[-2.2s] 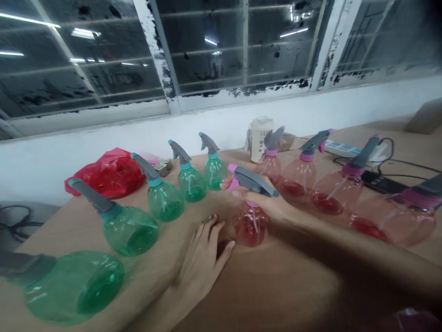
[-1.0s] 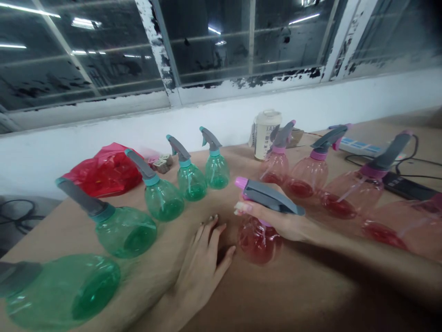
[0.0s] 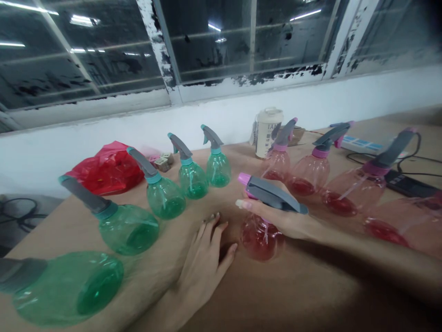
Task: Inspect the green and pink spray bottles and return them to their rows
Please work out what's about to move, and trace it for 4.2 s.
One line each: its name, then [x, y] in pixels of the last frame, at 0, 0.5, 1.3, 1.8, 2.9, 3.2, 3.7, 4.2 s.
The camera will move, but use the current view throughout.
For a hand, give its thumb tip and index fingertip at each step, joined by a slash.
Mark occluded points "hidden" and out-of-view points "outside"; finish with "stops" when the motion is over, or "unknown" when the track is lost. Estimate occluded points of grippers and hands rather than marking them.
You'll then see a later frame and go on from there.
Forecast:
right hand: [239, 203]/[248, 209] [239, 204]/[233, 192] [243, 196]/[243, 202] [242, 198]/[235, 197] [240, 200]/[234, 194] [241, 197]/[234, 192] [242, 197]/[240, 196] [267, 229]/[257, 181]

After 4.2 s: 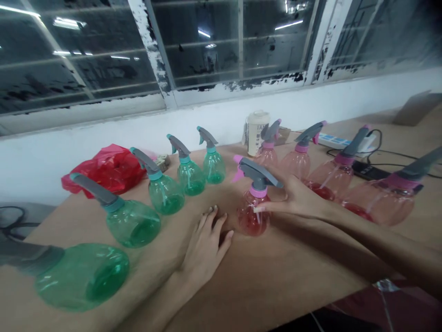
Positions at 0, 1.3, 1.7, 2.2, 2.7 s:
pink spray bottle: [256, 203] [235, 159] stops
pink spray bottle: [267, 155] [267, 155] [267, 155] [265, 155] [256, 201]
left hand: [229, 232]/[227, 217] [229, 233]/[226, 218] [227, 231]/[225, 217] [228, 230]/[225, 217] [235, 217]/[224, 195]
right hand: [256, 210]/[247, 173] [227, 153]/[244, 145] [251, 159]/[260, 156] [262, 155]/[267, 151] [244, 206]/[258, 190]

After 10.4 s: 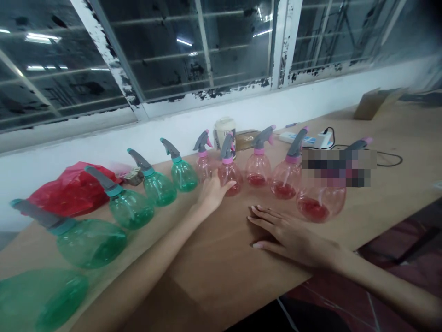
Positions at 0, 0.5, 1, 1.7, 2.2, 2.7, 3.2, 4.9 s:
pink spray bottle: [229, 171] [233, 163] [229, 161] stops
pink spray bottle: [259, 163] [259, 163] [260, 161] [258, 160] [257, 160] [257, 160] [259, 162] [192, 235]
left hand: [233, 182]/[219, 170] [237, 172]/[224, 162] [261, 162]/[245, 154] [269, 164]/[249, 166] [264, 168]/[246, 164] [265, 169]/[245, 159] [267, 167]/[248, 162] [190, 216]/[190, 224]

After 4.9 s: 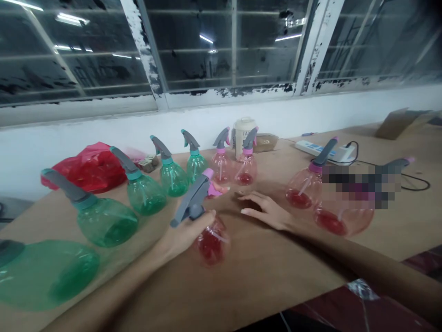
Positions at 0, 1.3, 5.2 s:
pink spray bottle: [207, 228] [198, 225] hidden
right hand: [244, 213]/[239, 201] [228, 214]/[223, 195] [233, 219]/[228, 197]

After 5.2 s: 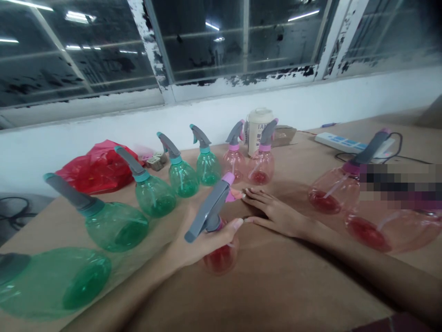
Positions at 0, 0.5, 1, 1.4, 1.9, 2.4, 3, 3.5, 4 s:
pink spray bottle: hidden [216, 239] [215, 240] [226, 237] [289, 175] [295, 166] [298, 162] stops
pink spray bottle: [342, 184] [342, 184] [342, 184] [342, 184] [342, 184] [342, 184] [346, 181] [342, 181] [303, 216]
right hand: [250, 223]/[242, 197] [249, 223]/[242, 197] [236, 280]/[226, 219] [213, 272]/[225, 226] [278, 187]/[298, 164] [291, 177]/[306, 154] [352, 279]/[336, 259] [395, 289]/[373, 271] [332, 272]/[333, 246]

